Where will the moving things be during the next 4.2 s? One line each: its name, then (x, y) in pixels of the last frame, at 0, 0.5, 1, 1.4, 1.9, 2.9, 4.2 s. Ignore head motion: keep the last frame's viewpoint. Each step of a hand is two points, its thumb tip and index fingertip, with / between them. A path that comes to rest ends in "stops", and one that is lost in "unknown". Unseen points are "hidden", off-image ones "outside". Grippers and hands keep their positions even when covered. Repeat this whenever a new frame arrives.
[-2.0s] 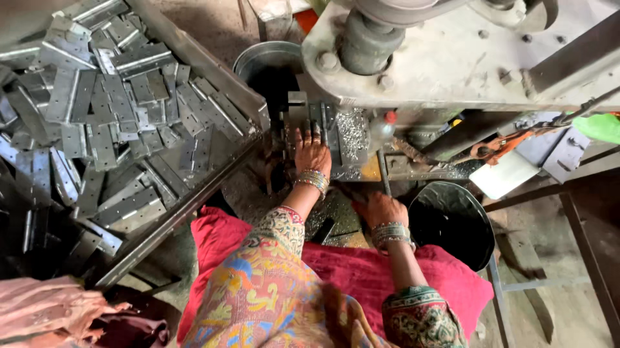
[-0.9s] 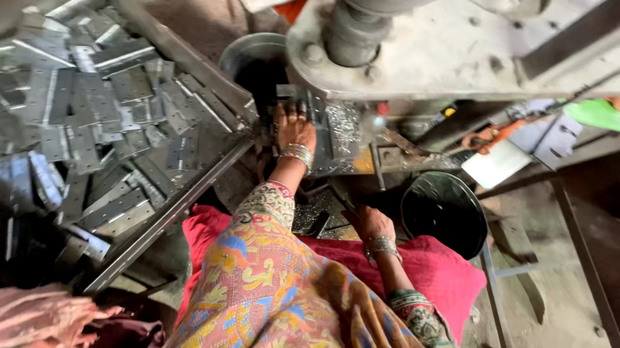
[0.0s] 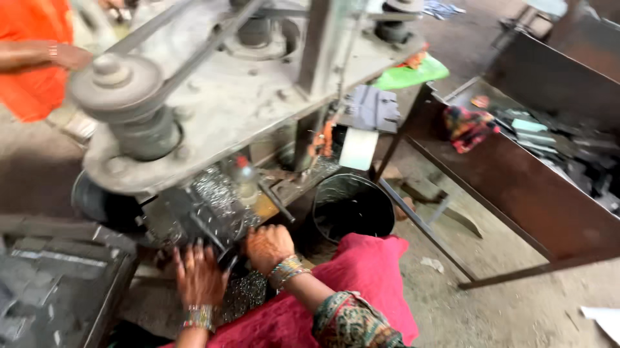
dark metal lever handle: (235, 255) (217, 248) (236, 250) (251, 251) (261, 251) (233, 241) (249, 247)
steel hinge with holes: (205, 232) (155, 229) (180, 223) (197, 231) (200, 221) (164, 212) (185, 210)
left hand: (229, 264)/(206, 242) (180, 231)/(177, 237) (194, 240)/(192, 244) (210, 248)/(200, 237) (211, 242)/(207, 233) (175, 233)/(167, 227) (201, 229)/(193, 227)
right hand: (251, 250)/(256, 232) (236, 244)/(241, 243) (243, 257)/(253, 250) (256, 262)/(268, 248) (261, 259)/(281, 250) (244, 256)/(251, 255) (249, 257)/(271, 248)

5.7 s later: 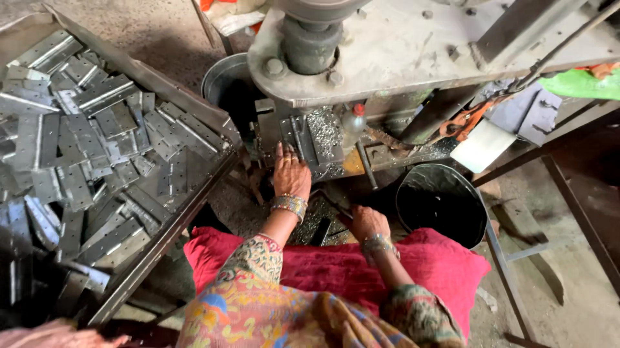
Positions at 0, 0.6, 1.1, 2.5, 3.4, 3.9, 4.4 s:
dark metal lever handle: (336, 207) (335, 211) (338, 208) (327, 188) (337, 188) (336, 185) (331, 185)
steel hinge with holes: (296, 141) (293, 131) (289, 123) (287, 124) hidden hidden hidden
steel hinge with holes: hidden hidden hidden hidden (199, 146) (291, 165) (301, 152)
left hand: (305, 159)/(295, 150) (299, 149)/(293, 143) (292, 128)/(286, 117) (293, 150)/(290, 135) (193, 159)/(189, 152) (278, 163)/(275, 146) (304, 169)/(300, 163)
right hand: (337, 214)/(352, 215) (337, 220)/(355, 226) (337, 215)/(355, 214) (335, 196)/(355, 196) (347, 183)/(364, 186) (343, 183)/(361, 185) (346, 184)/(353, 190)

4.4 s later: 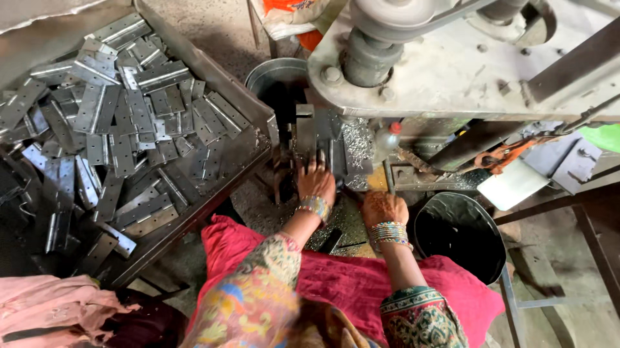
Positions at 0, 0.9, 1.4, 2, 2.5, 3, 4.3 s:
dark metal lever handle: (353, 196) (358, 223) (353, 206) (355, 202) (369, 208) (370, 212) (356, 216)
steel hinge with holes: (328, 160) (328, 146) (324, 129) (324, 124) (335, 132) (356, 150) (327, 156)
left hand: (329, 177)/(326, 170) (330, 169)/(325, 165) (330, 158)/(327, 146) (329, 141)/(324, 139) (334, 154)/(331, 141) (356, 169)/(354, 161) (331, 179)/(328, 177)
right hand: (368, 198)/(373, 205) (358, 235)/(370, 238) (353, 220)/(371, 230) (362, 217)/(379, 220) (373, 215)/(392, 215) (383, 186)/(391, 189) (360, 229)/(376, 230)

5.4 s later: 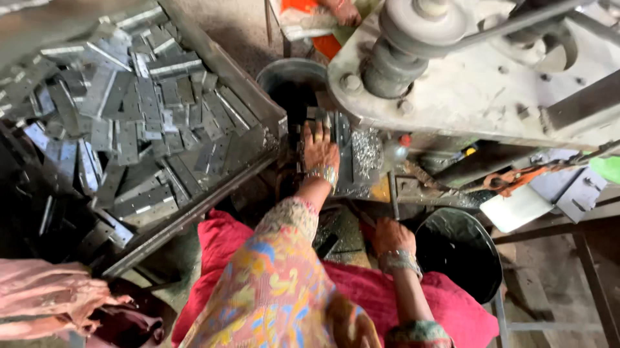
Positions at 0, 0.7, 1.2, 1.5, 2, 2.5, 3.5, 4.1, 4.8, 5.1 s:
dark metal lever handle: (362, 216) (364, 209) (367, 215) (367, 217) (369, 215) (365, 207) (367, 226) (368, 222) (365, 220) (362, 229)
steel hinge with holes: (213, 157) (213, 157) (215, 164) (208, 166) (222, 158) (285, 161) (346, 161) (346, 163) (341, 149) (339, 153)
left hand: (336, 148)/(329, 145) (327, 153)/(325, 142) (232, 167)/(222, 155) (229, 169)/(207, 155) (224, 168)/(213, 163) (280, 161)/(282, 161) (344, 182)/(340, 174) (345, 185)/(340, 181) (344, 172)/(336, 175) (340, 174)/(335, 171)
right hand: (369, 232)/(383, 235) (369, 208)/(379, 206) (381, 208)/(394, 216) (381, 211)/(395, 215) (380, 212)/(394, 218) (378, 204)/(390, 214) (365, 236)/(384, 244) (367, 228)/(384, 235) (370, 228)/(386, 234) (362, 237)/(378, 243)

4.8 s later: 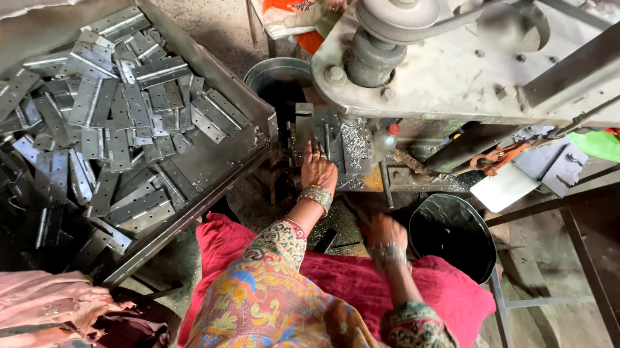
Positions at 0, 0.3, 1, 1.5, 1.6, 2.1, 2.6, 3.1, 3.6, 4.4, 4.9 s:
dark metal lever handle: (356, 212) (353, 221) (352, 222) (366, 210) (371, 211) (369, 209) (358, 193) (357, 226) (351, 204) (351, 218) (351, 229)
steel hinge with holes: (326, 143) (325, 146) (320, 120) (339, 166) (343, 183) (334, 160) (324, 157) (332, 157) (322, 137) (323, 133) (323, 137)
left hand: (331, 166)/(324, 170) (328, 168)/(323, 165) (323, 136)/(318, 134) (336, 201)/(334, 184) (335, 206)/(337, 190) (346, 170)/(345, 172) (332, 178)/(327, 172) (328, 172)/(325, 158) (331, 165)/(324, 161) (329, 155)/(322, 148) (329, 154)/(324, 146)
right hand: (361, 219)/(376, 224) (353, 228)/(369, 234) (355, 233)/(366, 235) (375, 187)/(389, 188) (377, 183)/(390, 184) (378, 185)/(387, 187) (360, 188)/(372, 193) (350, 237)/(366, 243) (352, 223)/(370, 229) (349, 226)/(368, 233) (349, 235)/(363, 240)

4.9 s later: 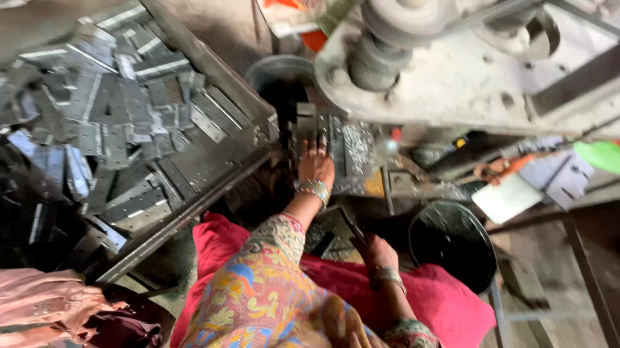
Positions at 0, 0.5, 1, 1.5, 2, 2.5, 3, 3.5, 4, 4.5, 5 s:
dark metal lever handle: (354, 228) (354, 217) (355, 226) (365, 213) (374, 209) (368, 215) (366, 211) (364, 212) (365, 211) (368, 210) (359, 207)
steel hinge with holes: (221, 110) (221, 110) (221, 110) (221, 110) (211, 123) (198, 163) (194, 169) (191, 177) (312, 190) (329, 173) (331, 166)
steel hinge with holes: (206, 124) (206, 124) (206, 124) (211, 133) (201, 124) (196, 158) (200, 179) (201, 169) (202, 158) stops
left hand: (333, 152)/(328, 144) (329, 147)/(323, 140) (332, 144)/(330, 132) (243, 142)/(230, 129) (240, 136)/(221, 110) (225, 149)/(205, 135) (193, 164)/(187, 148) (201, 159)/(201, 156) (328, 194)/(325, 181) (334, 194)/(332, 185) (332, 179)/(329, 174)
right hand: (351, 234)/(365, 240) (353, 237)/(371, 243) (356, 234)/(370, 239) (378, 203)/(390, 205) (389, 205)/(399, 202) (383, 212)/(395, 209) (380, 209)/(393, 205) (377, 213)/(388, 209) (373, 217)/(388, 212) (368, 221)/(382, 216) (367, 218)/(377, 215)

